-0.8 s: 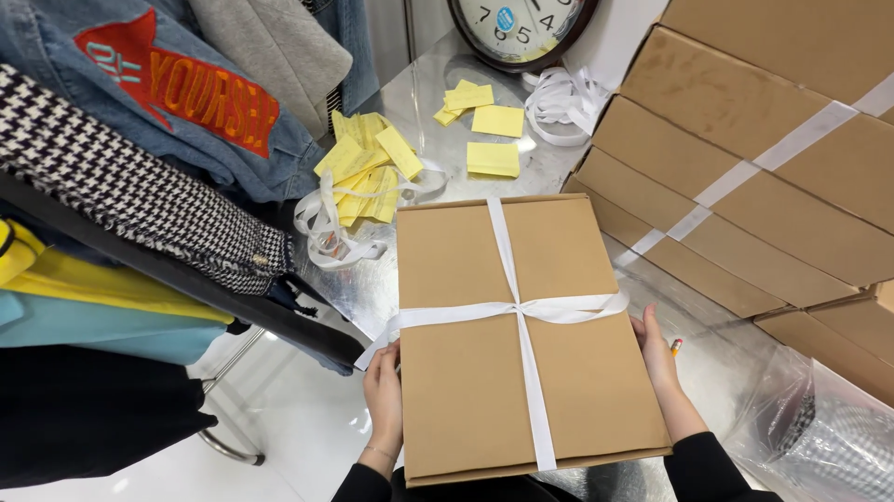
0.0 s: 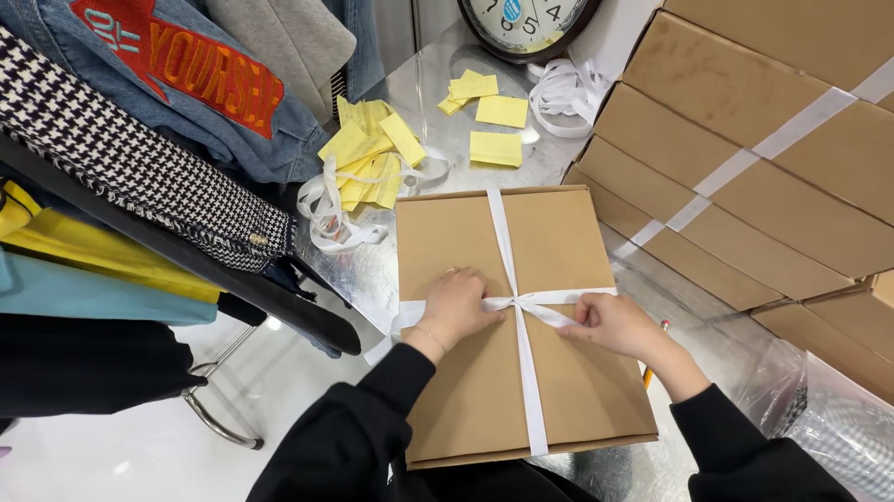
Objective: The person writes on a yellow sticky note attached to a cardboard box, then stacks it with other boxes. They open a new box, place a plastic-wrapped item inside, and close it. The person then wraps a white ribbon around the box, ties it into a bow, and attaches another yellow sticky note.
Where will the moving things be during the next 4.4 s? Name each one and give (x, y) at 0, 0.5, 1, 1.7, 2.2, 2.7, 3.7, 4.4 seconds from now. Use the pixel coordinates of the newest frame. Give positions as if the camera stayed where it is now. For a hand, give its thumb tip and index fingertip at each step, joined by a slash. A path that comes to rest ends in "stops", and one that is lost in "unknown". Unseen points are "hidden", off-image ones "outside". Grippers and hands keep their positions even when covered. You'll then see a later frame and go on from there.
left hand: (501, 317)/(484, 305) (513, 257)/(514, 263) (528, 257)/(532, 265) (536, 289)/(524, 270) (533, 301)/(523, 277) (516, 305)/(521, 291) (457, 304)/(455, 309) (480, 345)/(481, 342)
right hand: (567, 334)/(582, 328) (564, 341)/(571, 333) (574, 313)/(571, 314) (537, 281)/(539, 260) (536, 285)/(536, 276) (542, 309)/(537, 312) (564, 309)/(563, 305) (579, 355)/(565, 343)

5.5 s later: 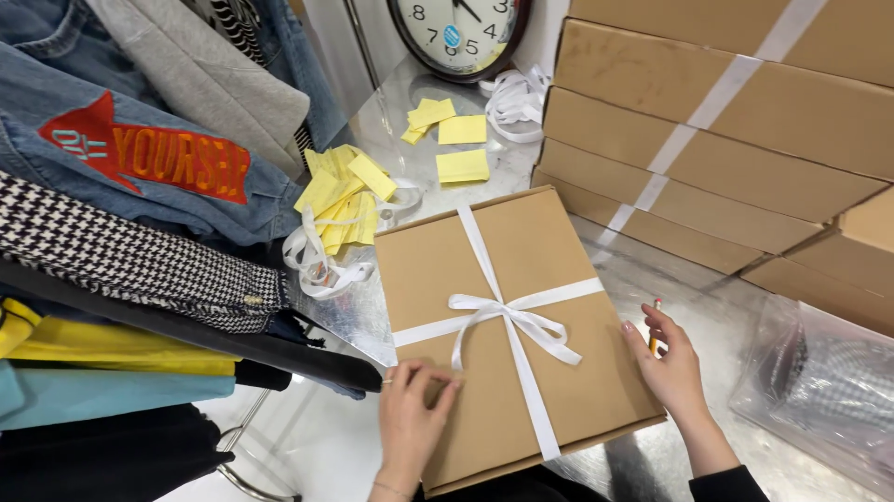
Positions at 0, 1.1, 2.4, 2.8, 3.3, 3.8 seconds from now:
flat brown cardboard box: (508, 332) (526, 320) (512, 316) stops
yellow sticky note: (462, 166) (462, 166) (406, 237) (452, 331) (531, 377) (573, 346)
left hand: (456, 381)/(447, 384) (406, 338)/(412, 328) (366, 263)/(369, 241) (422, 345)/(436, 321) (497, 331)/(514, 334) (557, 321)/(554, 327)
right hand: (626, 327)/(639, 308) (635, 383)/(647, 361) (431, 222)/(441, 202) (482, 338)/(516, 324) (562, 388)/(556, 374) (607, 364)/(588, 358)

